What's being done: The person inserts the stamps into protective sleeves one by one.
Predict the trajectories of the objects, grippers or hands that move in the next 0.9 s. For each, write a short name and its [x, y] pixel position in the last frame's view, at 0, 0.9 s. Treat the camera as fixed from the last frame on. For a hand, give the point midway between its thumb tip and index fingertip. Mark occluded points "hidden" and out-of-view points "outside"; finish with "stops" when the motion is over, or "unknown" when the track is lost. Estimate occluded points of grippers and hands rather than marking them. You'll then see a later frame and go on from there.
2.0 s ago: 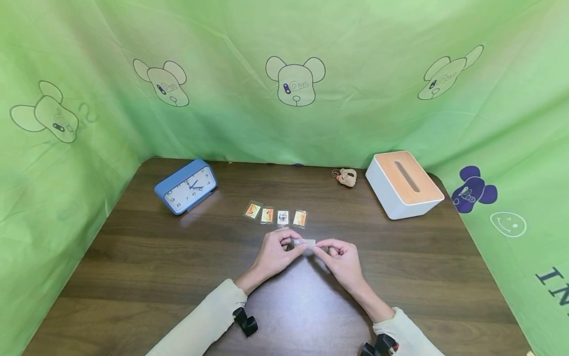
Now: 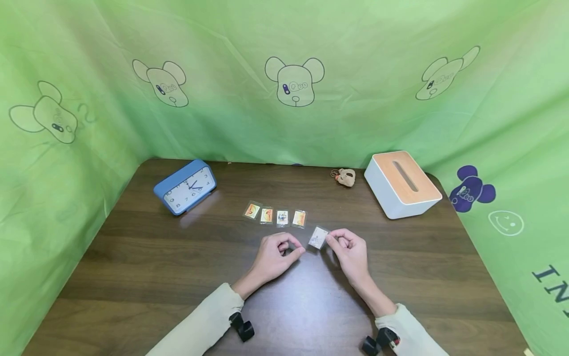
white stamp in clear sleeve: [317, 237] [316, 222]
right hand: [331, 240] [329, 219]

